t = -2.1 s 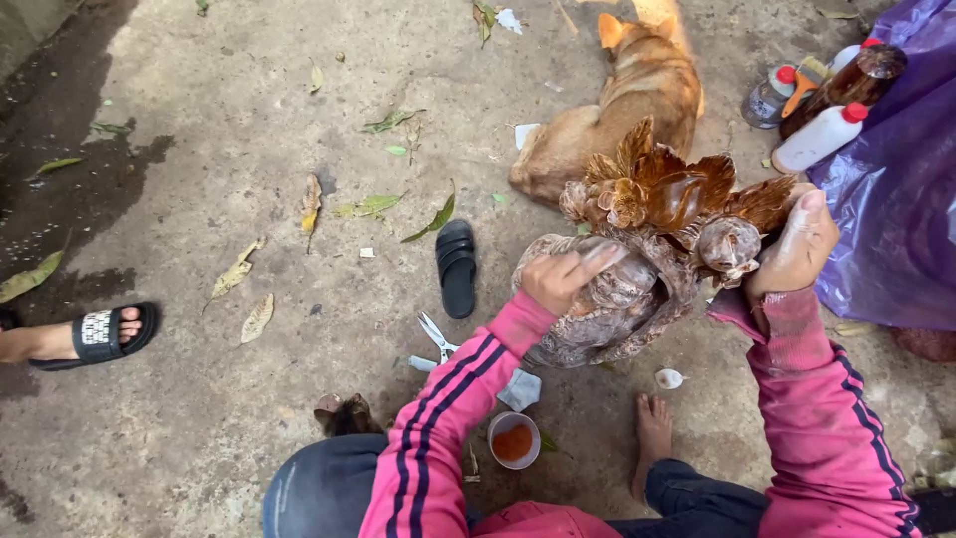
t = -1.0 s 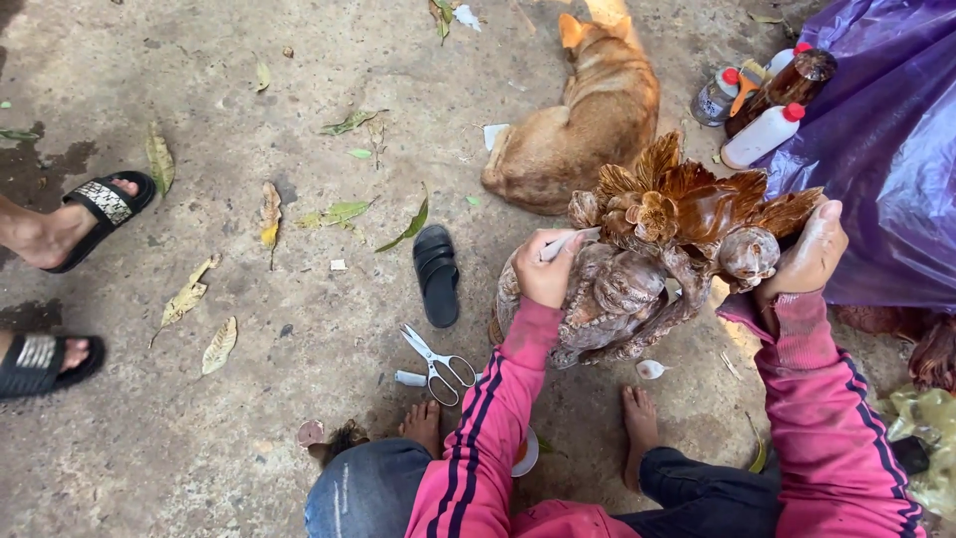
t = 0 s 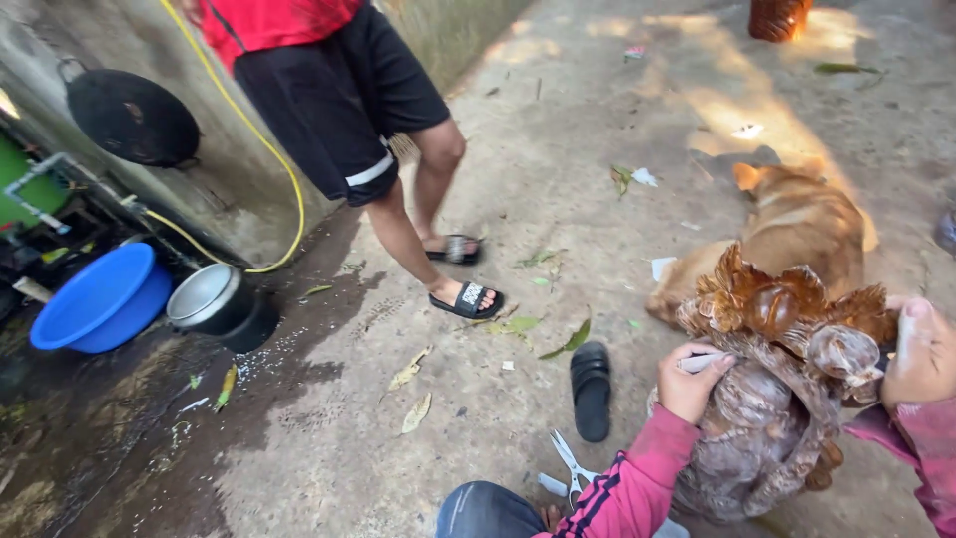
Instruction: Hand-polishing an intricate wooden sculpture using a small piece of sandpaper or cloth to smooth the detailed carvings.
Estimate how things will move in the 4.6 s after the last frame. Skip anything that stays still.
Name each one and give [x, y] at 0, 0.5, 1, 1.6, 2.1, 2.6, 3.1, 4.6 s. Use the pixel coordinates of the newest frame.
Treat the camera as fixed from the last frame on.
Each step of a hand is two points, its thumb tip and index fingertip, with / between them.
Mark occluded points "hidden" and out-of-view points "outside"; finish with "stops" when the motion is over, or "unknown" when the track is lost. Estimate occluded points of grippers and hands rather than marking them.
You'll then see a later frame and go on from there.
carved wooden sculpture: [765, 377] [753, 387] [766, 390] [766, 382] [762, 395] [758, 401] [760, 404] [752, 382]
small folded piece of sandpaper: [701, 362] [684, 367] [683, 372] [689, 373] [681, 357] [674, 356] [674, 353] [677, 363]
left hand: [730, 363]/[720, 357] [711, 361]/[699, 358] [716, 369]/[700, 365] [716, 374]/[703, 370] [709, 358]/[692, 352] [709, 353]/[691, 349] [707, 348]/[688, 347] [714, 363]/[697, 361]
right hand: [915, 307]/[882, 305] [883, 314]/[855, 312] [909, 326]/[870, 328] [888, 325]/[862, 322] [867, 307]/[841, 305] [869, 301]/[830, 304] [880, 305]/[841, 306] [888, 316]/[851, 317]

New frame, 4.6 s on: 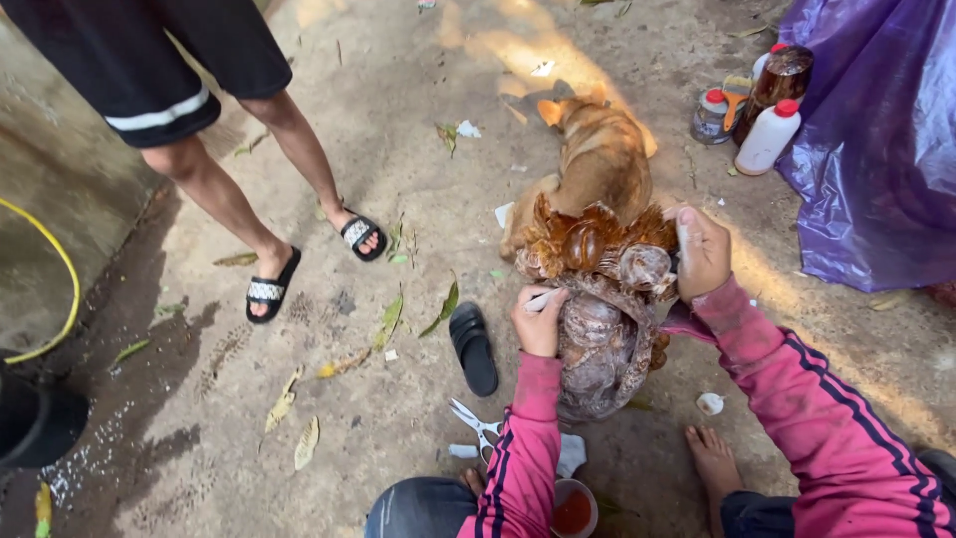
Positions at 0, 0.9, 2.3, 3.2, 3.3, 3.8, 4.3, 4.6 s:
carved wooden sculpture: [600, 303] [598, 293] [612, 288] [605, 286] stops
left hand: [570, 291]/[556, 294] [554, 291]/[544, 293] [556, 290]/[548, 289] [552, 284]/[543, 284] [550, 287]/[543, 285] [549, 281]/[541, 280] [557, 282]/[551, 281] [555, 280]/[552, 281]
right hand: [687, 210]/[662, 218] [692, 212]/[674, 221] [711, 208]/[694, 224] [708, 206]/[689, 218] [705, 205]/[684, 214] stops

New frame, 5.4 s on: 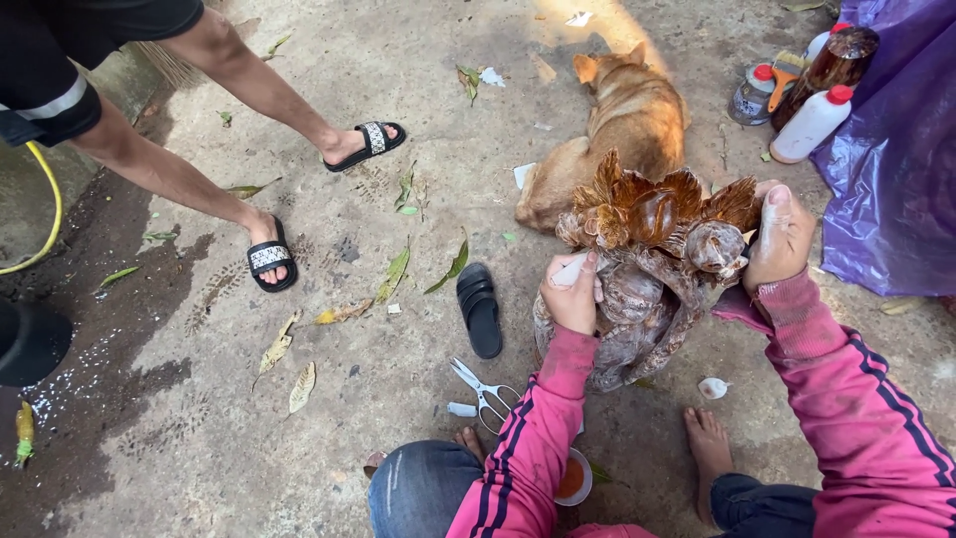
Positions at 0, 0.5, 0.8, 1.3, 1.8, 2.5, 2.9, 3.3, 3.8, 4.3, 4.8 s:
carved wooden sculpture: [645, 269] [647, 271] [647, 273] [644, 274] [644, 272] [644, 272] [645, 270] [639, 271] [639, 277] [628, 285] [639, 288]
small folded piece of sandpaper: [569, 272] [563, 267] [566, 271] [562, 271] [568, 276] [571, 281] [574, 281] [558, 281] [556, 289] [555, 292] [584, 308]
left hand: [592, 258]/[587, 260] [584, 254]/[582, 258] [589, 256]/[584, 259] [582, 257]/[579, 259] [591, 262]/[585, 268] [593, 265]/[586, 272] [594, 270]/[588, 272] [576, 273]/[578, 268] [570, 276]/[564, 276] [567, 279]/[560, 280] [584, 303]/[579, 303]
right hand: [777, 189]/[750, 197] [780, 194]/[752, 202] [781, 196]/[753, 205] [779, 196]/[749, 203] [779, 196]/[749, 204] [785, 200]/[754, 206] [786, 197]/[756, 212] [779, 201]/[749, 211] [773, 199]/[736, 208] [743, 206]/[718, 193] [729, 292]/[724, 282]

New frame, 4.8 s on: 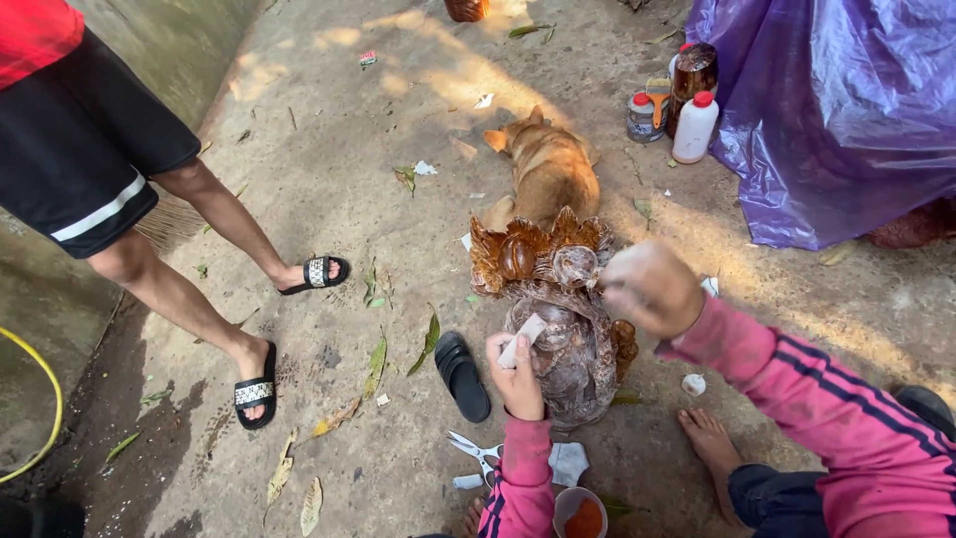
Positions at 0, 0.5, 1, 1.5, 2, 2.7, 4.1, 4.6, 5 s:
small folded piece of sandpaper: [521, 341] [588, 369] [651, 296] [618, 278] [626, 287] [621, 281] [625, 286] [619, 285] [620, 279]
left hand: [519, 337]/[517, 338] [568, 370]/[588, 362] [566, 331]/[554, 320] [561, 353]/[536, 318] [563, 348]/[536, 325] [563, 349]/[536, 326] [555, 349]/[528, 328] [560, 347]/[533, 324] [563, 342]/[535, 318]
right hand: [613, 289]/[603, 282] [595, 375]/[588, 360] [653, 298]/[650, 289] [619, 282]/[617, 276] [629, 290]/[624, 284] [623, 282]/[623, 275] [631, 290]/[625, 282] [620, 289]/[619, 286] [618, 277]/[613, 272]

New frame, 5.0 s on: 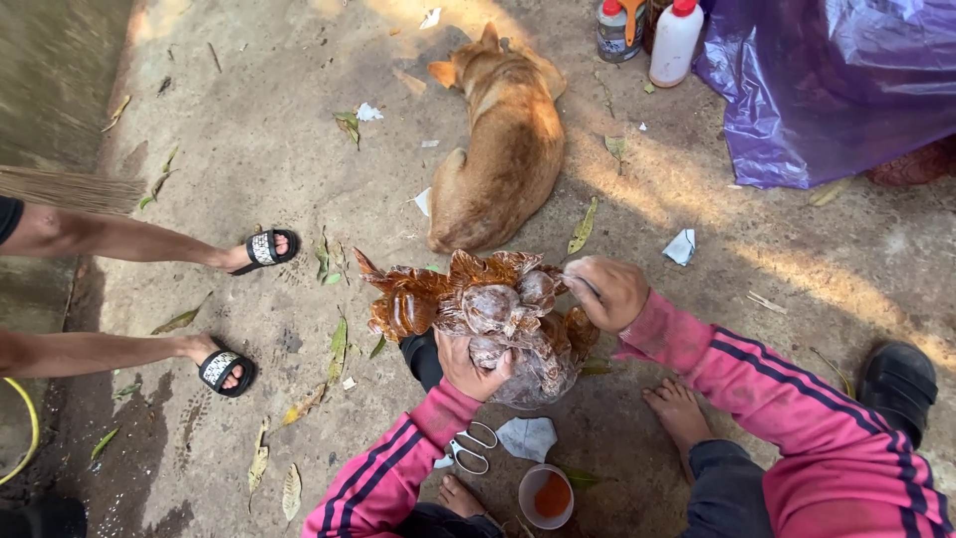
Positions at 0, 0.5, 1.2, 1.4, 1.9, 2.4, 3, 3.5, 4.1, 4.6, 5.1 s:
small folded piece of sandpaper: [575, 279] [574, 287] [573, 310] [578, 307] [587, 284] [576, 284] [595, 282] [586, 283] [592, 296] [598, 274] [583, 263]
right hand: [573, 278]/[567, 270] [563, 283]/[561, 273] [564, 285]/[563, 276] [569, 283]/[569, 276] [579, 283]/[581, 279] [567, 281]/[566, 276] [587, 283]/[588, 278] [578, 285]/[576, 281] [581, 291]/[579, 289] [590, 271]/[590, 269] [582, 269]/[574, 263]

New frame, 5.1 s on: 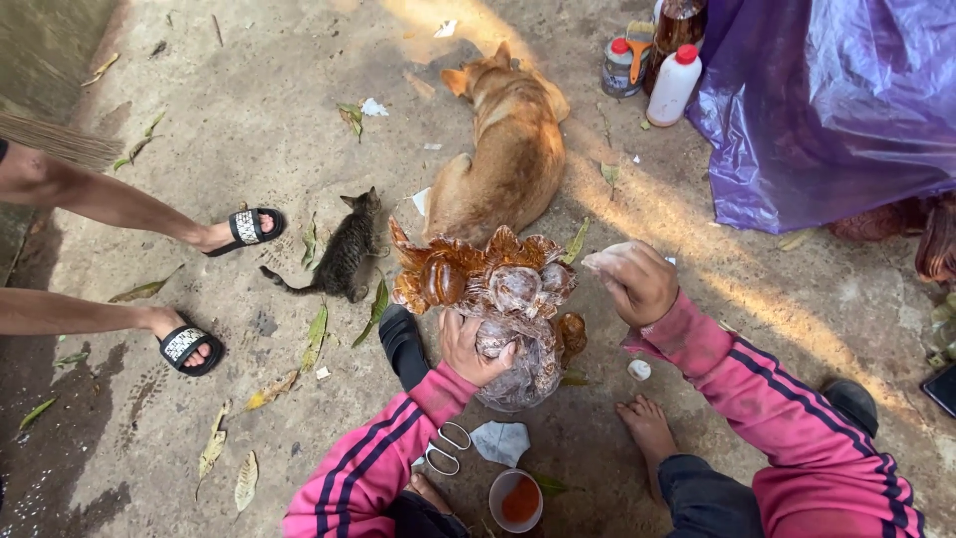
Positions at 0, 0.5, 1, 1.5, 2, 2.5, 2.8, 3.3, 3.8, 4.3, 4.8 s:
small folded piece of sandpaper: [599, 262] [562, 254] [572, 249] [573, 246] [572, 245] [569, 246] [571, 241] [565, 241] [558, 245] [565, 260] [578, 259]
right hand: [597, 267]/[590, 261] [572, 261]/[568, 249] [569, 255]/[562, 246] [570, 249]/[568, 245] [561, 251]/[562, 248] [558, 249]/[569, 243] [555, 241]/[568, 239] [551, 243]/[566, 240] [544, 246]/[554, 248] [547, 259]/[557, 262] [560, 263]/[570, 263]

